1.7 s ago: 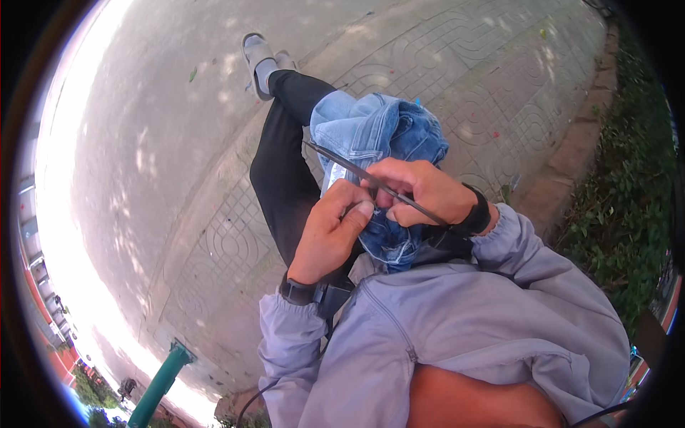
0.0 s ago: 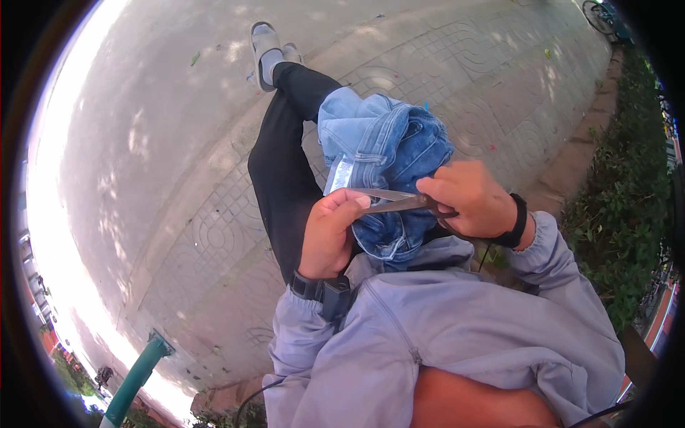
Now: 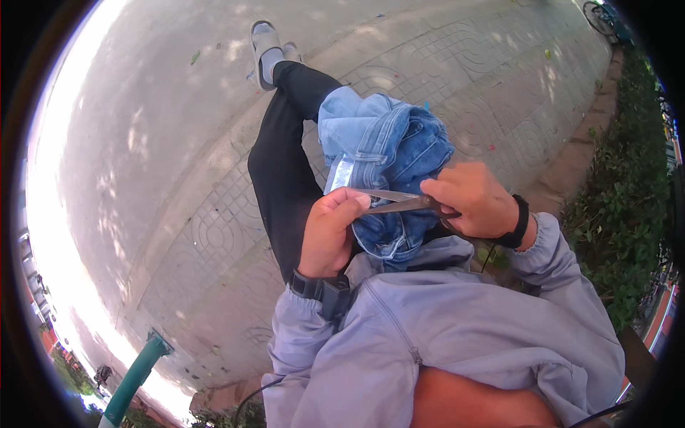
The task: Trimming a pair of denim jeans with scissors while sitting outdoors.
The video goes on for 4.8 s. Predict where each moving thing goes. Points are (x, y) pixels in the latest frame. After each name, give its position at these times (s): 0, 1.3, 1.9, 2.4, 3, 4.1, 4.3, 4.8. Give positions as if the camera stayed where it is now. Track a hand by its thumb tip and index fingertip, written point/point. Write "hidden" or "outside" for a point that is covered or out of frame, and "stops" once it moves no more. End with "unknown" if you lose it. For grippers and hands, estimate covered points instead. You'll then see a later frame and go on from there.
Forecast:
dark metal scissors: (423, 202) (432, 201) (432, 202) (431, 199) (432, 199) (429, 198) (430, 198) (459, 150)
right hand: (443, 207)/(429, 192) (453, 204)/(442, 188) (453, 202)/(443, 188) (449, 200)/(442, 187) (450, 195)/(444, 186) (446, 198)/(439, 186) (447, 197)/(441, 186) (449, 189)/(445, 160)

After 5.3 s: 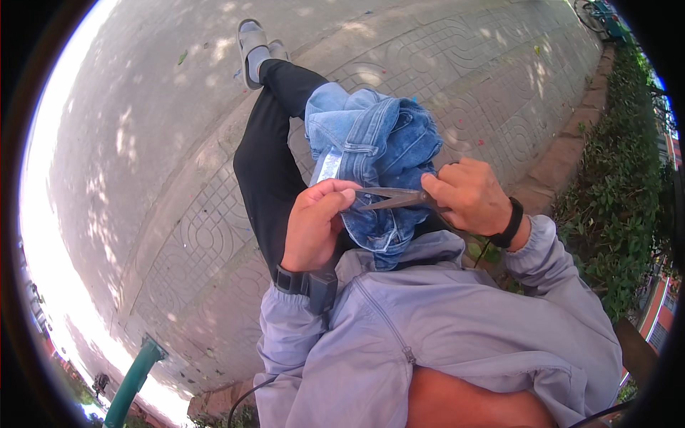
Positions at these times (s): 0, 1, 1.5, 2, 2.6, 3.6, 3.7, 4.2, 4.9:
blue denim jeans: (377, 163) (377, 162) (376, 162) (376, 162) (373, 163) (375, 153) (377, 152) (368, 147) (354, 156)
dark metal scissors: (418, 197) (419, 193) (419, 192) (413, 158) (395, 148) (347, 168) (345, 169) (349, 162) (352, 127)
left hand: (347, 194)/(357, 189) (346, 191)/(357, 186) (346, 192)/(356, 187) (351, 198)/(361, 189) (354, 207)/(361, 192) (336, 223)/(330, 199) (338, 223)/(336, 196) (329, 228)/(332, 189) (322, 211)/(311, 183)
right hand: (442, 200)/(426, 181) (438, 188)/(430, 179) (438, 190)/(432, 179) (411, 200)/(406, 169) (400, 188)/(391, 162) (360, 203)/(343, 179) (359, 201)/(343, 178) (356, 206)/(344, 171) (345, 172)/(340, 139)

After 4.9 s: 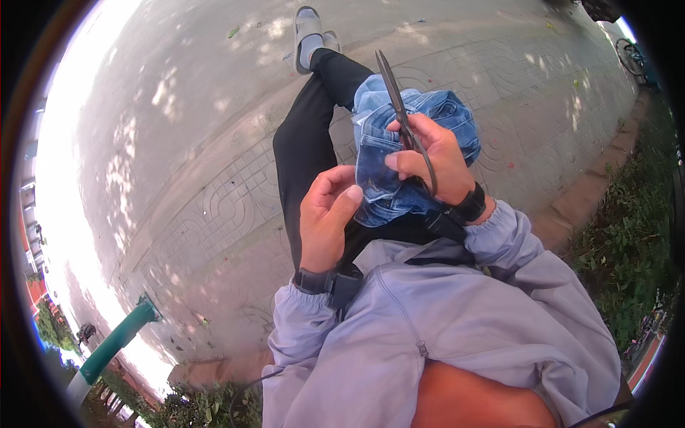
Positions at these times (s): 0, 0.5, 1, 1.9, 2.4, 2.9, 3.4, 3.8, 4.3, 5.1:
blue denim jeans: (401, 148) (405, 156) (406, 153) (411, 153) (411, 150) (417, 146) (414, 155) (416, 160) (327, 244) (320, 188)
dark metal scissors: (404, 120) (434, 95) (490, 111) (484, 115) (499, 124) (513, 121) (481, 120) (493, 130) (459, 182) (358, 86)
left hand: (362, 193)/(356, 165) (365, 205)/(368, 182) (357, 208)/(364, 192) (266, 195)/(262, 188) (308, 199)/(298, 184) (311, 199)/(294, 176) (379, 194)/(372, 150) (366, 186)/(373, 173) (146, 307)/(128, 241) (196, 174)/(207, 157)
right hand: (391, 160)/(390, 130) (421, 139)/(419, 107) (470, 128)/(478, 109) (466, 135)/(475, 114) (478, 143)/(489, 122) (489, 133)/(503, 115) (464, 136)/(473, 116) (470, 147)/(484, 122) (447, 231)/(443, 177) (361, 136)/(343, 93)

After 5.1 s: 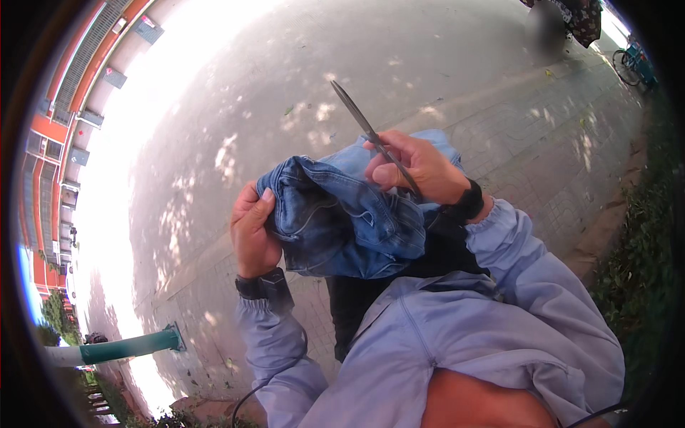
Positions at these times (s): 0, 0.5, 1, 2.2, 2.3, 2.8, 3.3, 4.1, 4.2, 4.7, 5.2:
blue denim jeans: (353, 209) (365, 215) (365, 224) (363, 215) stops
dark metal scissors: (376, 140) (350, 166) (345, 184) (333, 145) (333, 144) (337, 145) stops
left hand: (268, 190)/(277, 181) (291, 192)/(299, 188) (295, 202)/(305, 200) (329, 237)/(321, 220) (329, 237)/(321, 220) (321, 238)/(318, 226) (323, 239)/(319, 226) (329, 248)/(331, 237) (328, 248)/(331, 236) (324, 248)/(328, 241) (328, 239)/(327, 234)
right hand: (378, 168)/(369, 148) (352, 199)/(355, 172) (359, 210)/(347, 185) (345, 176)/(332, 153) (345, 174)/(332, 153) (349, 173)/(336, 155) stops

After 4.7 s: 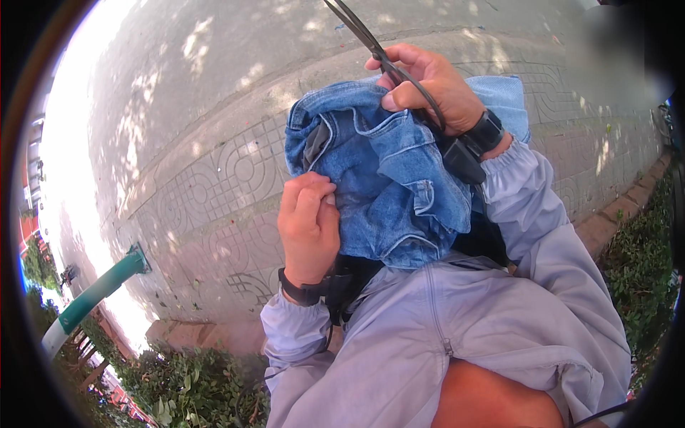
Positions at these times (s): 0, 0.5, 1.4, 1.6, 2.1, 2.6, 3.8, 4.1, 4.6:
blue denim jeans: (385, 166) (386, 165) (385, 167) (385, 166) (383, 167) (392, 167) (349, 179) (306, 157) (398, 167)
dark metal scissors: (380, 55) (377, 57) (375, 57) (374, 56) (383, 65) (393, 49) (511, 46) (513, 45) (437, 81)
left hand: (326, 196)/(333, 189) (333, 186)/(333, 180) (327, 192)/(327, 188) (325, 193)/(325, 188) (294, 147)/(281, 129) (317, 168)/(326, 135) (223, 225)/(207, 187) (162, 221)/(178, 185) (247, 145)/(291, 120)
right hand: (389, 100)/(372, 68) (387, 103)/(368, 69) (383, 102)/(367, 64) (384, 103)/(368, 66) (395, 107)/(372, 73) (395, 90)/(382, 53) (493, 78)/(483, 53) (505, 89)/(487, 51) (437, 153)/(393, 102)

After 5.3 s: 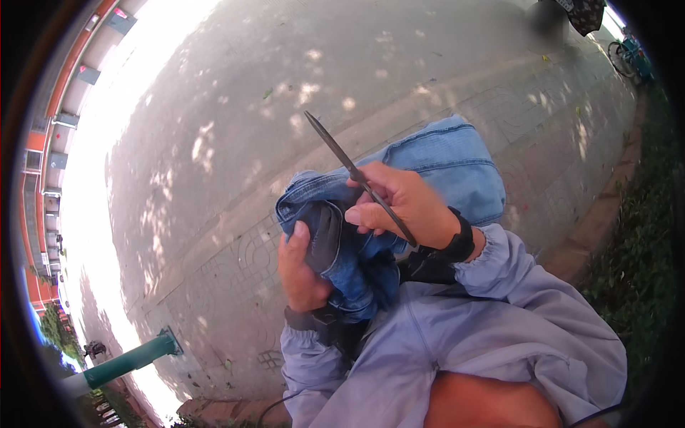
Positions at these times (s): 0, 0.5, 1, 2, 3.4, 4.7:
blue denim jeans: (375, 230) (377, 223) (377, 226) (377, 224) (393, 238) (420, 196)
dark metal scissors: (356, 175) (354, 171) (354, 164) (348, 169) (345, 190) (349, 205)
left hand: (300, 224)/(318, 205) (336, 232)/(329, 206) (349, 238)/(337, 211) (335, 236)/(341, 219) (335, 237)/(343, 231) (342, 243)/(346, 238)
right hand: (352, 215)/(353, 192) (354, 214)/(347, 179) (352, 204)/(345, 169) (353, 208)/(341, 177) (363, 228)/(335, 198) (361, 231)/(346, 200)

